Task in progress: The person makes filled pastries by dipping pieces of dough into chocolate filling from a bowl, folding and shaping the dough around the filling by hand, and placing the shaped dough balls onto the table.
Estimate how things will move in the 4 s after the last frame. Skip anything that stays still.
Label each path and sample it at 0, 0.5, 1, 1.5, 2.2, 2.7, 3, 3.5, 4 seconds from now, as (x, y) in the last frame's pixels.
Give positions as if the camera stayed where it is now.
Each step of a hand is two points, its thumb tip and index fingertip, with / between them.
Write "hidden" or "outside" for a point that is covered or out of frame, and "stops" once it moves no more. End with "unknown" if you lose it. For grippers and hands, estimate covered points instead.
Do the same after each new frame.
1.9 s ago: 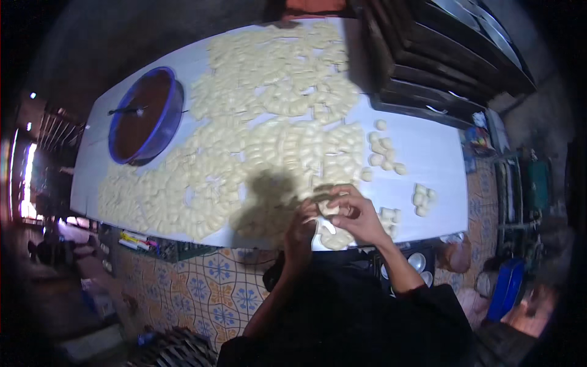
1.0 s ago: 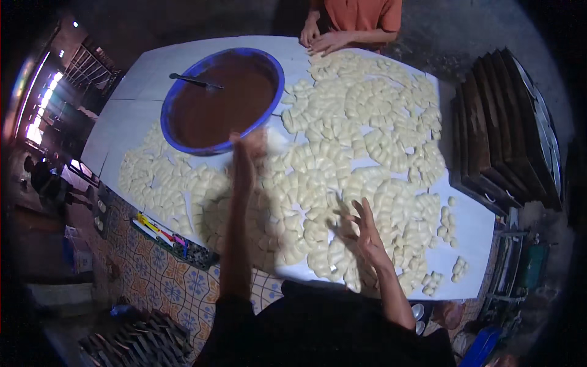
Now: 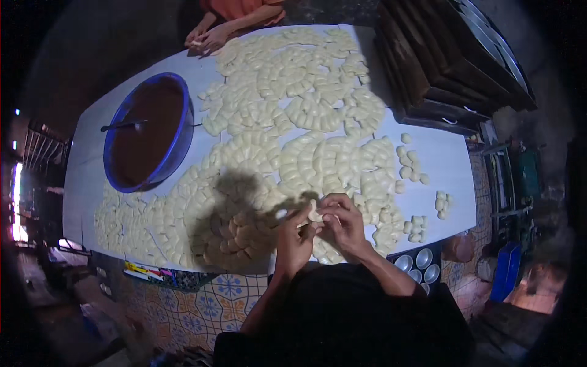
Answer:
pale dough ball: (314, 214) (389, 224) (410, 203) stops
pale dough ball: (399, 187) (399, 187) (399, 187) (365, 214) (199, 141) (188, 151) (279, 198) (333, 220) (384, 237)
left hand: (313, 222)/(310, 205) (392, 228)/(381, 202) (378, 229)/(362, 205) (361, 223)/(361, 214) (161, 160)/(183, 149) (173, 134)/(201, 151) (251, 192)/(273, 185) (327, 221)/(328, 209) (385, 234)/(380, 233)
right hand: (323, 218)/(320, 209) (393, 226)/(392, 210) (406, 203)/(405, 186) (376, 219)/(372, 209) (292, 204)/(282, 172) (292, 190)/(290, 173) (307, 197)/(299, 195) (344, 228)/(341, 213) (395, 237)/(393, 225)

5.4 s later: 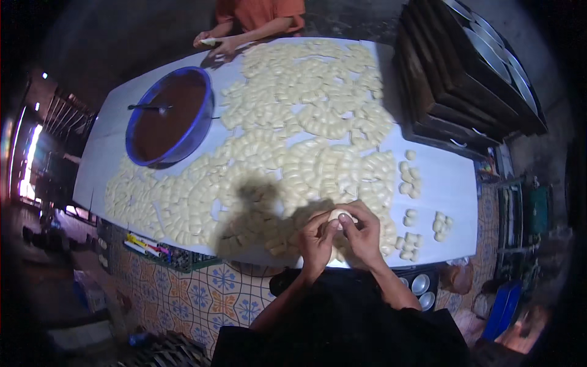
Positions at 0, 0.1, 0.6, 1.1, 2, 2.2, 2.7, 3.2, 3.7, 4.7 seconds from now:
pale dough ball: (341, 217) (321, 218) (216, 143) (184, 136) (347, 236) (367, 239) (407, 204) stops
pale dough ball: (415, 193) (415, 193) (415, 193) (415, 193) (415, 193) (415, 193) (415, 193) (400, 200) (317, 207) (247, 161)
left hand: (338, 220)/(334, 210) (319, 219)/(317, 214) (169, 158)/(202, 138) (172, 128)/(194, 140) (345, 239)/(338, 224) (367, 248)/(362, 221) (336, 236)/(331, 224) (344, 229)/(346, 223) (315, 220)/(321, 215) (207, 143)/(248, 149)
right hand: (343, 212)/(339, 202) (328, 202)/(320, 197) (271, 201)/(279, 164) (273, 200)/(279, 175) (352, 237)/(351, 230) (375, 241)/(373, 229) (414, 206)/(410, 198) (395, 206)/(396, 200) (317, 210)/(310, 201) (291, 188)/(287, 178)

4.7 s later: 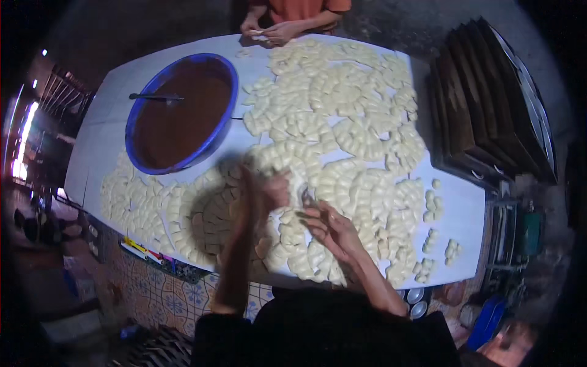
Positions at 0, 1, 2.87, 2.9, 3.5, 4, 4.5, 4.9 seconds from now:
pale dough ball: (297, 188) (405, 269) (435, 250) stops
pale dough ball: (428, 217) (428, 217) (199, 144) (196, 143) (323, 216) (377, 261) (422, 259) (444, 217)
left hand: (247, 157)/(289, 165) (405, 277)/(410, 271) (175, 115)/(180, 118) (185, 112)/(192, 122) (305, 216)/(315, 204) (378, 258)/(377, 256) (407, 276)/(408, 247) (396, 260)/(395, 242)
right hand: (335, 216)/(328, 202) (413, 274)/(414, 259) (315, 237)/(315, 189) (317, 233)/(318, 190) (336, 221)/(331, 215) (389, 263)/(388, 255) (424, 263)/(423, 250) (443, 222)/(446, 212)

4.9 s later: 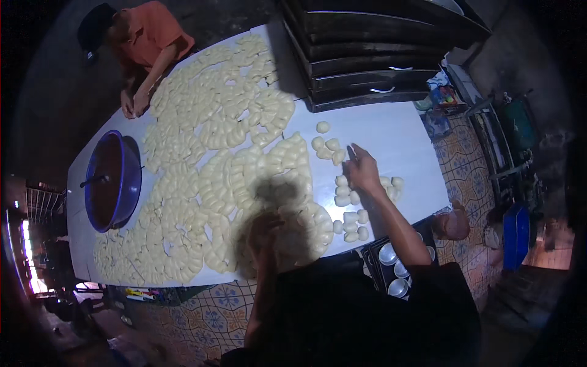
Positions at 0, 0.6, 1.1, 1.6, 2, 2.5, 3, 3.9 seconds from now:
pale dough ball: (351, 156) (352, 180) stops
pale dough ball: (338, 157) (253, 227) (159, 201) (117, 190) (217, 223) (271, 240) (318, 198) (331, 190)
pale dough ball: (325, 153) (325, 153) (325, 153) (325, 153) (325, 153) (325, 153) (325, 153) (276, 222)
pale dough ball: (318, 143) (318, 143) (318, 143) (318, 143) (318, 143) (318, 143) (318, 143) (268, 222)
left hand: (278, 230)/(269, 213) (243, 234)/(239, 225) (122, 228)/(145, 197) (110, 192)/(129, 187) (200, 225)/(208, 213) (272, 236)/(266, 229) (293, 231)/(277, 211) (268, 231)/(253, 210)
right hand: (351, 161)/(351, 148) (237, 224)/(233, 219) (192, 241)/(198, 194) (195, 224)/(203, 196) (219, 230)/(213, 217) (270, 242)/(264, 233) (327, 209)/(308, 195) (262, 225)/(252, 212)

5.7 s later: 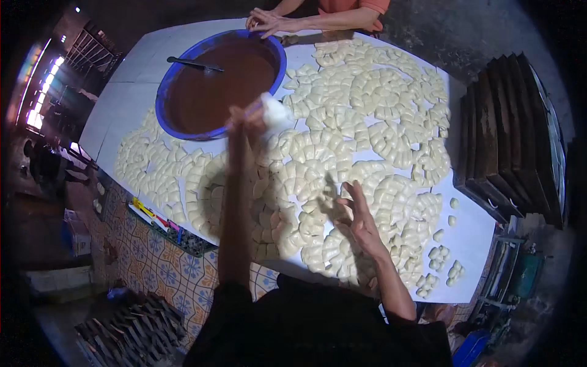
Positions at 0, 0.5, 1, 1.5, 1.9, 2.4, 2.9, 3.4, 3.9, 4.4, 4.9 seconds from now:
pale dough ball: (276, 113) (325, 180) (364, 240) (415, 269) (452, 236) stops
pale dough ball: (438, 235) (438, 235) (438, 235) (438, 235) (438, 235) (434, 242) (390, 267) (228, 92) (335, 199) (376, 250) (415, 267)
left hand: (230, 110)/(262, 99) (228, 110)/(274, 125) (364, 247)/(365, 231) (412, 274)/(417, 253) (420, 259)/(418, 236) (394, 262)/(397, 254) (381, 263)/(386, 258) (234, 81)/(232, 88) (293, 164)/(330, 186) (370, 256)/(371, 244) (409, 266)/(405, 264)
right hand: (352, 224)/(354, 182) (339, 214)/(347, 188) (371, 249)/(371, 239) (420, 271)/(427, 259) (451, 240)/(455, 229) (430, 244)/(430, 235) (381, 271)/(373, 255) (348, 235)/(344, 207) (346, 214)/(335, 201) (377, 256)/(381, 247) (417, 267)/(421, 255)

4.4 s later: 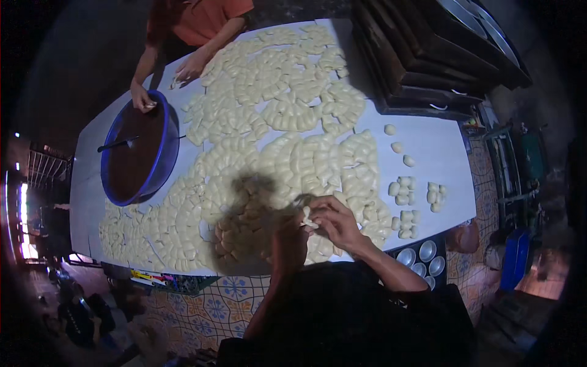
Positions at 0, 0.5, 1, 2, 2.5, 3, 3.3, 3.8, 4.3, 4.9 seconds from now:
pale dough ball: (308, 218) (368, 214) (404, 150) (408, 154) (408, 154) (408, 154) (408, 154) (408, 154) (408, 154) hidden
pale dough ball: (397, 147) (397, 147) (397, 147) (319, 213) (143, 155) (235, 190) (283, 211) (356, 227) (411, 142) (409, 148)
left hand: (308, 227)/(305, 215) (362, 217)/(358, 217) (346, 214)/(338, 206) (318, 212)/(320, 208) (127, 144)/(139, 148) (179, 192)/(216, 180) (263, 207)/(275, 203) (350, 222)/(345, 217) (363, 198)/(353, 187) (329, 212)/(330, 205)
right hand: (316, 223)/(310, 213) (371, 213)/(368, 200) (408, 151)/(402, 145) (312, 199)/(302, 192) (253, 220)/(259, 178) (264, 202)/(256, 193) (298, 219)/(293, 202) (358, 222)/(354, 217) (412, 147)/(408, 137) (379, 136)/(377, 126)

